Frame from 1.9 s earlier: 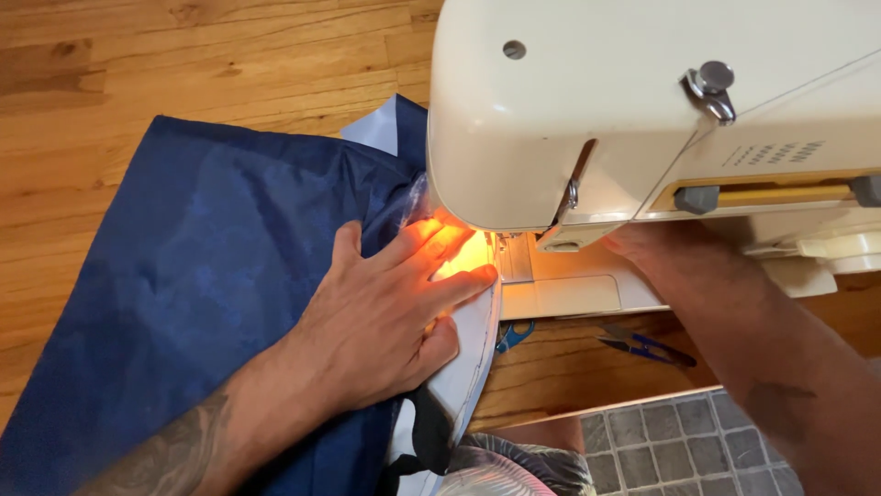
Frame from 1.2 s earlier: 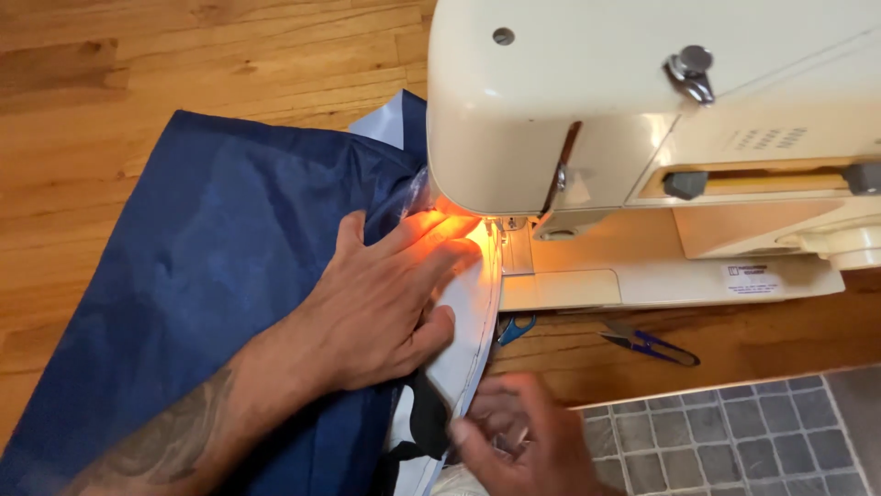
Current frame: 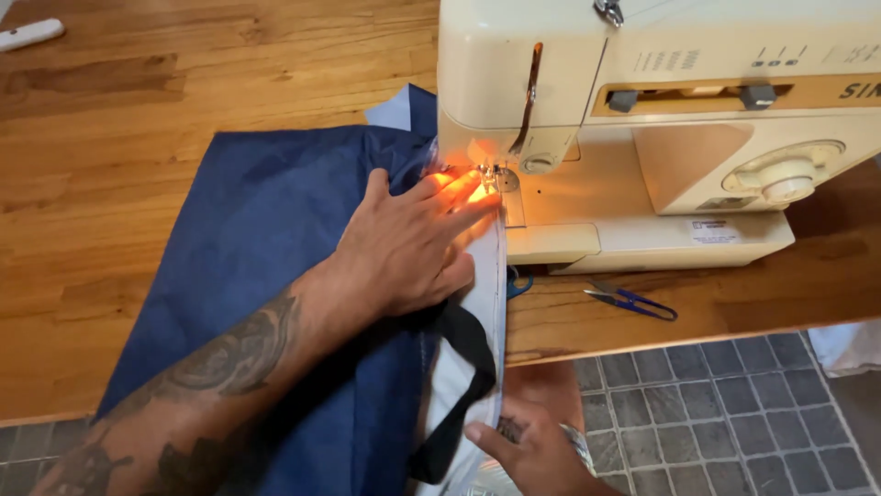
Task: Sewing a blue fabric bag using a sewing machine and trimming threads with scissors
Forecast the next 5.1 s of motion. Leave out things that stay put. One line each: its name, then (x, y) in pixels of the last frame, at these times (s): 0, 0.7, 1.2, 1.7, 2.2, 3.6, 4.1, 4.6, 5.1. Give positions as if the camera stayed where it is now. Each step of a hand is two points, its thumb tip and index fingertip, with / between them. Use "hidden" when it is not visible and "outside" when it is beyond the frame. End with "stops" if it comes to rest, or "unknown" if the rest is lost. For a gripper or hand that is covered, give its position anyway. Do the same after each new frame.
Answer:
blue fabric bag with black handles: (310, 324) (305, 298) (304, 270) (314, 271) (318, 264) (306, 257) (305, 270) stops
left hand: (460, 253)/(492, 199) (464, 257)/(492, 205) (460, 257)/(493, 201) (462, 191)/(452, 173) (473, 176)/(450, 151) (458, 156)/(441, 152) stops
right hand: (468, 428)/(467, 426) (476, 447)/(477, 446) (522, 327)/(513, 333) (507, 268)/(472, 252) (507, 260)/(475, 247) (496, 245)/(476, 234) (560, 229)/(533, 204) (586, 175)/(588, 174) (588, 166)/(589, 164)

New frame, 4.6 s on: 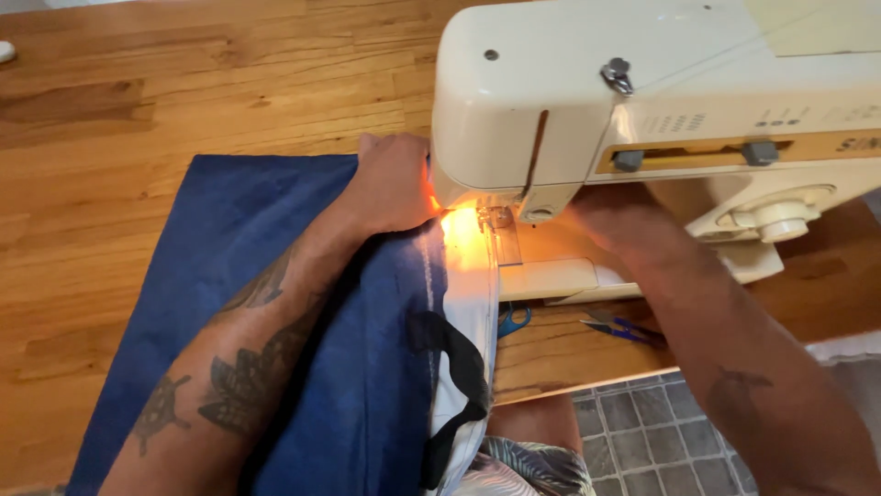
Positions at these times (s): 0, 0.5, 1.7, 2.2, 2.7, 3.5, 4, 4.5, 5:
blue fabric bag with black handles: (292, 331) (295, 327) (295, 331) (278, 336) (202, 304) (185, 310) stops
left hand: (451, 199)/(432, 192) (446, 201)/(431, 189) (451, 200)/(428, 186) (438, 207)/(414, 192) (281, 137)/(259, 116) (416, 243)/(427, 235) (463, 270)/(470, 270) (521, 252)/(522, 246) (503, 227)/(513, 249)

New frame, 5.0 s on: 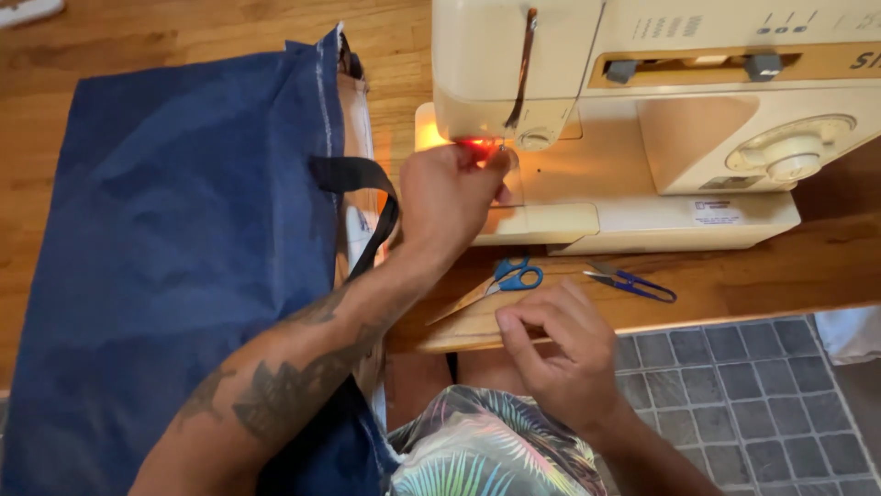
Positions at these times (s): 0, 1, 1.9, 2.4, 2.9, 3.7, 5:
left hand: (500, 158)/(510, 183) (445, 220)/(444, 222) (467, 180)/(463, 181) (456, 158)/(442, 169) (459, 144)/(448, 154) (441, 154)/(431, 149) (443, 148)/(428, 148)
right hand: (499, 313)/(504, 321) (458, 228)/(457, 217) (476, 184)/(477, 181) (509, 170)/(505, 170) (503, 177)/(511, 184) (491, 189)/(548, 148) (498, 179)/(528, 170)

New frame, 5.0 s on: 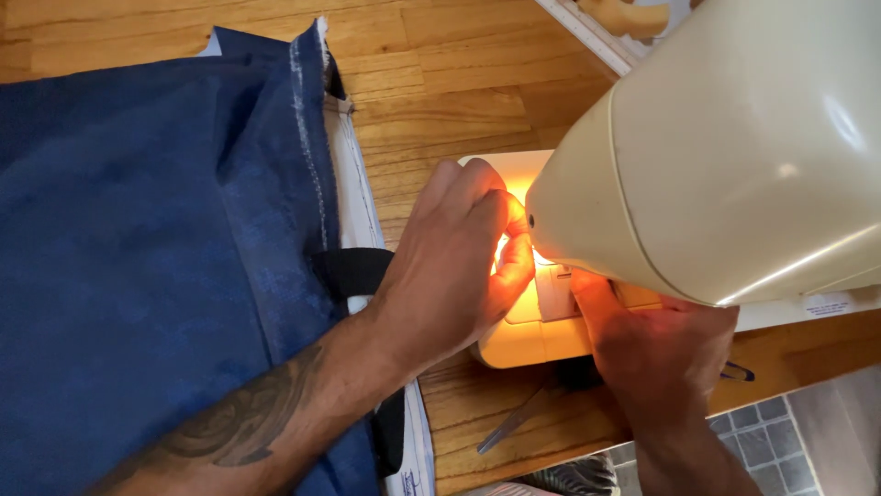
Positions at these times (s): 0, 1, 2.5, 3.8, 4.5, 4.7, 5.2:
right hand: (578, 268)/(626, 264) (585, 276)/(635, 327) (583, 270)/(622, 251) (586, 269)/(606, 263) (585, 269)/(609, 263) (586, 266)/(613, 254) (587, 259)/(604, 251)

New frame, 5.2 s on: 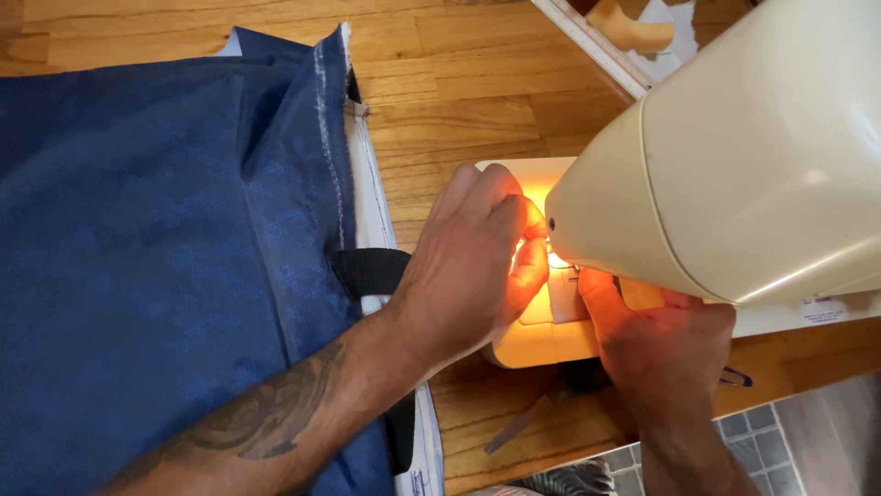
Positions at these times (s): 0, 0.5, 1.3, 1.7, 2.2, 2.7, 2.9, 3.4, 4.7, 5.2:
blue fabric bag with black handles: (172, 299) (172, 299) (172, 299) (172, 299) (172, 299) (172, 299) (172, 299) (172, 299) (75, 390) (55, 432)
left hand: (528, 237)/(514, 242) (578, 263)/(576, 240) (591, 251)/(537, 225) (570, 261)/(534, 239) (520, 252)/(510, 249) (587, 319)/(558, 324) (574, 311)/(547, 304) (511, 271)/(519, 216) (377, 421)/(384, 396) outside
right hand: (597, 266)/(613, 258) (584, 264)/(606, 230) (572, 265)/(602, 253) (630, 285)/(620, 284) (699, 326)/(662, 333) (703, 325)/(662, 335) (703, 326)/(661, 337) (709, 380)/(668, 405) outside/(474, 482) outside

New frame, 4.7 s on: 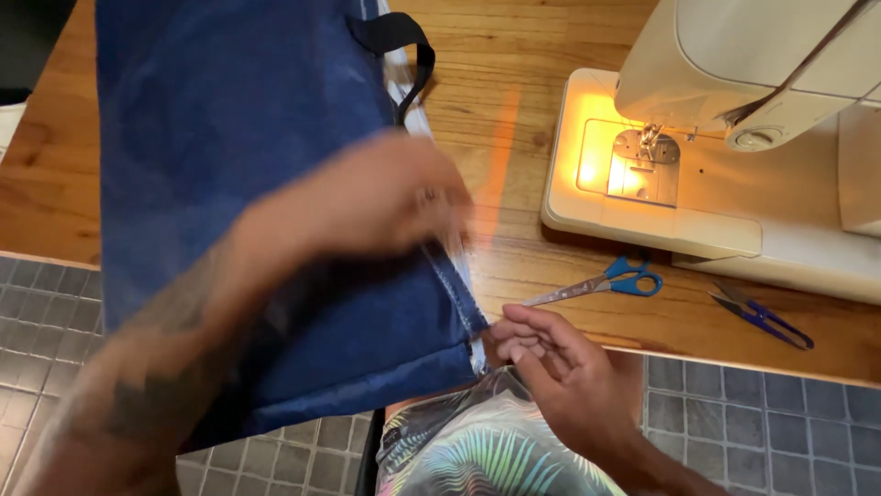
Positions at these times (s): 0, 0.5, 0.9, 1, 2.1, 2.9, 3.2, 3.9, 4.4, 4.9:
blue fabric bag with black handles: (268, 186) (260, 194) (257, 198) (264, 200) (261, 217) (288, 206) (295, 198) (305, 194) (302, 188) (300, 203)
left hand: (450, 214)/(459, 203) (450, 345)/(435, 340) (423, 388)/(408, 382) (430, 388)/(410, 381) (467, 347)/(473, 340) (523, 315)/(518, 305) (520, 300)/(511, 288) (538, 347)/(537, 320) (570, 390)/(552, 349) (493, 343)/(454, 348)
right hand: (513, 351)/(505, 316) (504, 378)/(491, 357) (480, 371)/(468, 378) (463, 376)/(461, 403) (484, 377)/(504, 358) (520, 351)/(526, 329) (542, 361)/(541, 358) (550, 362)/(549, 335) (562, 370)/(560, 330) (558, 333)/(549, 303)

